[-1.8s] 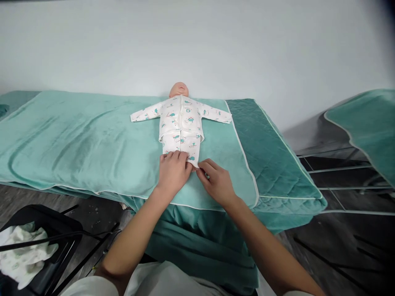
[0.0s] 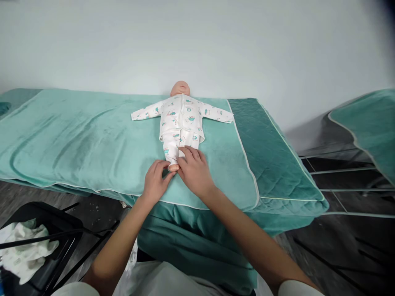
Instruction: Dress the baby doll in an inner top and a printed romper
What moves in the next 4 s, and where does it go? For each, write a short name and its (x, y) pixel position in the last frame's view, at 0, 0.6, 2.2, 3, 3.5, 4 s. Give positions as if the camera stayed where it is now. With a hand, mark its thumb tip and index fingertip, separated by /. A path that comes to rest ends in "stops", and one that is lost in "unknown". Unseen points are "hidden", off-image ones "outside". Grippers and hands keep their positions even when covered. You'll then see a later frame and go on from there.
cream printed romper: (26, 250) (26, 250) (26, 250) (26, 250) (42, 222) (62, 188)
left hand: (175, 172)/(171, 166) (170, 173)/(168, 171) (172, 175)/(175, 172) (74, 214)/(68, 211) unknown
right hand: (179, 165)/(177, 163) (182, 171)/(177, 168) (194, 176)/(186, 173) (209, 176)/(209, 169) (221, 167)/(222, 159) (193, 168)/(196, 154)

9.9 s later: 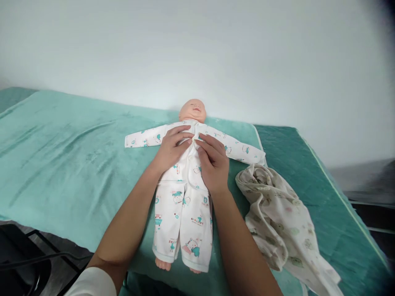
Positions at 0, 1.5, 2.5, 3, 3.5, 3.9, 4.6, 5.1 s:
white baby top with teal print: (189, 155) (193, 152) (192, 153) (192, 153) (223, 153) (216, 153) (157, 150) (156, 155)
left hand: (190, 141)/(195, 138) (193, 158)/(191, 160) (188, 157)/(188, 159) (196, 160)/(195, 157) (133, 121)/(140, 125) (169, 133)/(172, 125) (152, 130)/(156, 127) (150, 130)/(154, 126)
right hand: (201, 148)/(193, 142) (197, 152)/(195, 157) (194, 159)/(191, 161) (190, 158)/(194, 161) (245, 144)/(243, 137) (212, 139)/(209, 130) (179, 129)/(174, 125) (162, 136)/(160, 133)

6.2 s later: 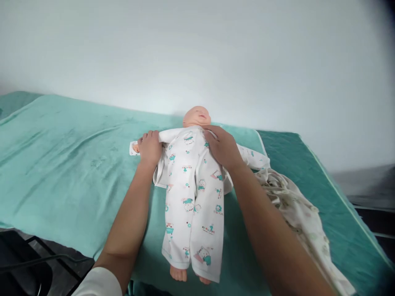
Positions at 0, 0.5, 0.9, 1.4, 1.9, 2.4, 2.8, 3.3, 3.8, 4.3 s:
baby doll with white cloth body: (195, 173) (197, 171) (191, 170) (185, 167) (187, 168) (180, 169) (186, 173) (188, 170) stops
white baby top with teal print: (161, 166) (224, 161) (225, 167) (222, 162) (223, 164) (220, 164) (228, 170) stops
left hand: (159, 140)/(160, 135) (171, 142)/(176, 133) (225, 147)/(225, 146) (216, 143)/(218, 142) (224, 146)/(225, 144) (210, 135)/(217, 131) (223, 143)/(222, 140) (181, 141)/(178, 134) (184, 145)/(179, 144) (180, 147)/(173, 150)
right hand: (206, 134)/(199, 130) (235, 145)/(227, 138) (233, 145)/(228, 137) (240, 145)/(234, 138) (240, 143)/(233, 143) (246, 143)/(244, 139) (242, 138)/(240, 128) (201, 145)/(200, 134) (195, 153)/(202, 143) (214, 157)/(222, 165)

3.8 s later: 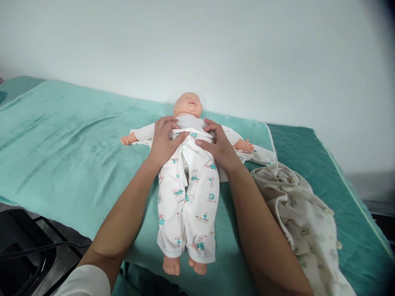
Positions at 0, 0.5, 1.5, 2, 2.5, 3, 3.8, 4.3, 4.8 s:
white baby pants with teal print: (188, 196) (188, 195) (184, 203) (184, 197) (184, 188) (183, 194) (184, 203) (182, 213) outside
left hand: (184, 133)/(179, 132) (180, 135)/(173, 138) (168, 167)/(164, 166) (171, 157)/(166, 154) (171, 154)/(168, 156) (169, 170)/(165, 171) (178, 250)/(171, 202) (165, 241)/(168, 210) outside
right hand: (196, 142)/(204, 132) (216, 145)/(224, 155) (203, 169)/(211, 171) (196, 176)/(204, 167) (193, 168)/(204, 158) (196, 179)/(205, 184) (185, 213)/(198, 195) (177, 251)/(192, 229) unknown

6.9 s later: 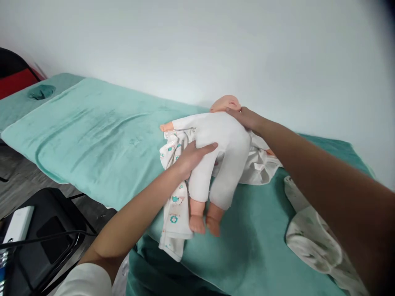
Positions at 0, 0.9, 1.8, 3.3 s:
baby doll with white cloth body: (219, 144) (142, 117) (142, 122) (142, 122)
white baby top with teal print: (257, 163) (257, 163) (309, 203) outside
white baby pants with teal print: (176, 197) (176, 197) (360, 252) (5, 209)
left hand: (220, 142)/(217, 141) (132, 121)/(133, 129) (330, 180)/(352, 159) (27, 225)/(4, 229)

